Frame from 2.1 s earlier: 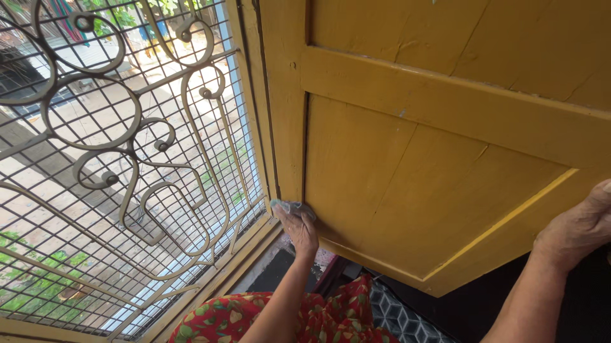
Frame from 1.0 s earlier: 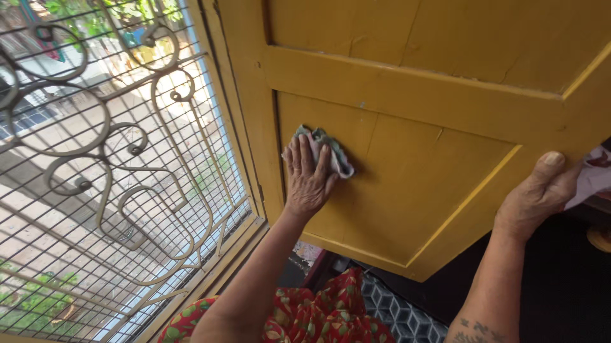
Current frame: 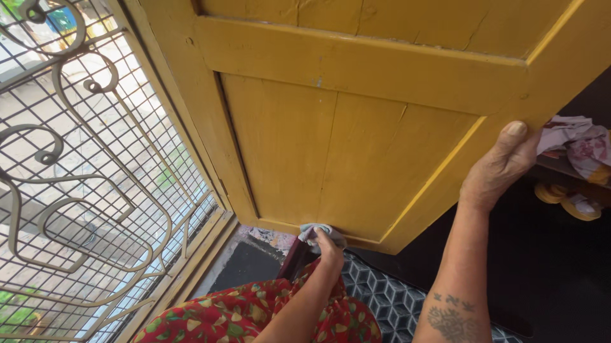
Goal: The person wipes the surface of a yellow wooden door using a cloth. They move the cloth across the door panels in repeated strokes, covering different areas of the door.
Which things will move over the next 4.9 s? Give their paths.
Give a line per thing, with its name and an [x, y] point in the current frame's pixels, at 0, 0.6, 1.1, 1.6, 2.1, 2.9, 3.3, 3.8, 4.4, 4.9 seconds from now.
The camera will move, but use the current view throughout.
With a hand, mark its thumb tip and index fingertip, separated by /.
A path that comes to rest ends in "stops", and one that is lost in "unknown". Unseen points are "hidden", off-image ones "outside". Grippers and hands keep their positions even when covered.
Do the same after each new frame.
crumpled blue-grey and pink cloth: [321, 234] [311, 141] [382, 185] [362, 233] [377, 227] [425, 153] [416, 145] [397, 197] [383, 97] [413, 115]
left hand: [313, 223]/[322, 223] [339, 161]/[303, 136] [386, 210]/[401, 191] [346, 255]/[377, 234] [359, 237]/[388, 230] [402, 182]/[435, 150] [313, 58]/[310, 13] [316, 54]/[293, 24] [343, 95]/[289, 13] [340, 85]/[289, 12]
right hand: [517, 131]/[507, 110] [519, 129]/[513, 104] [523, 126]/[505, 112] [520, 128]/[504, 111] [533, 130]/[510, 109] [398, 183]/[433, 161] [398, 106]/[454, 75] [399, 152]/[440, 133] [398, 28]/outside [330, 127]/[350, 94]

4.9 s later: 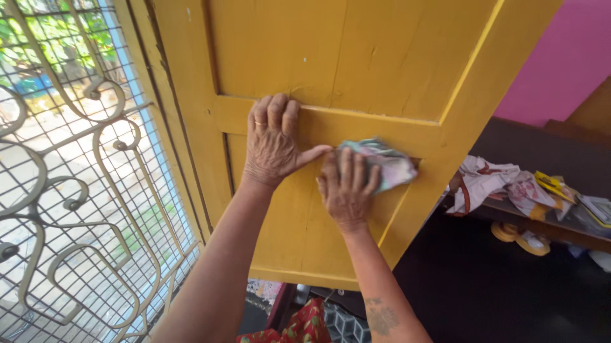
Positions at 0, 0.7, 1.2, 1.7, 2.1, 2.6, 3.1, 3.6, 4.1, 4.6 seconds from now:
crumpled blue-grey and pink cloth: [378, 166] [401, 230] [388, 249] [388, 255] [368, 279] [315, 282] [261, 261] [251, 238] [208, 194] [189, 122]
left hand: [327, 147]/[292, 102] [311, 133]/[290, 110] unknown
right hand: [319, 178]/[332, 153] [379, 232]/[389, 219] [368, 258]/[376, 243] [366, 257]/[382, 247] [354, 271]/[384, 273] [310, 281]/[329, 277] [254, 276]/[250, 262] [250, 253]/[236, 244] [210, 207]/[184, 200] [184, 140]/[163, 119]

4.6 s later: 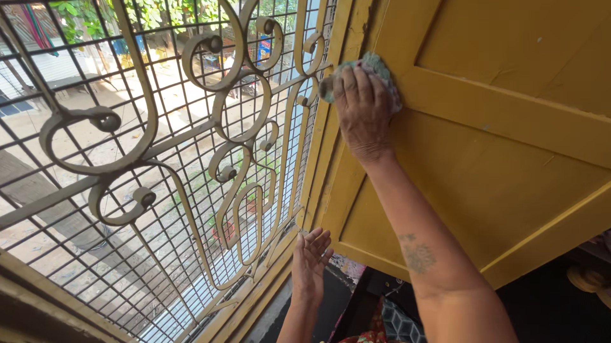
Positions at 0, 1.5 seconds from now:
crumpled blue-grey and pink cloth: [361, 83] [354, 168]
left hand: [299, 238]/[320, 230] [308, 243]/[326, 241]
right hand: [346, 101]/[340, 76] [346, 180]/[336, 166]

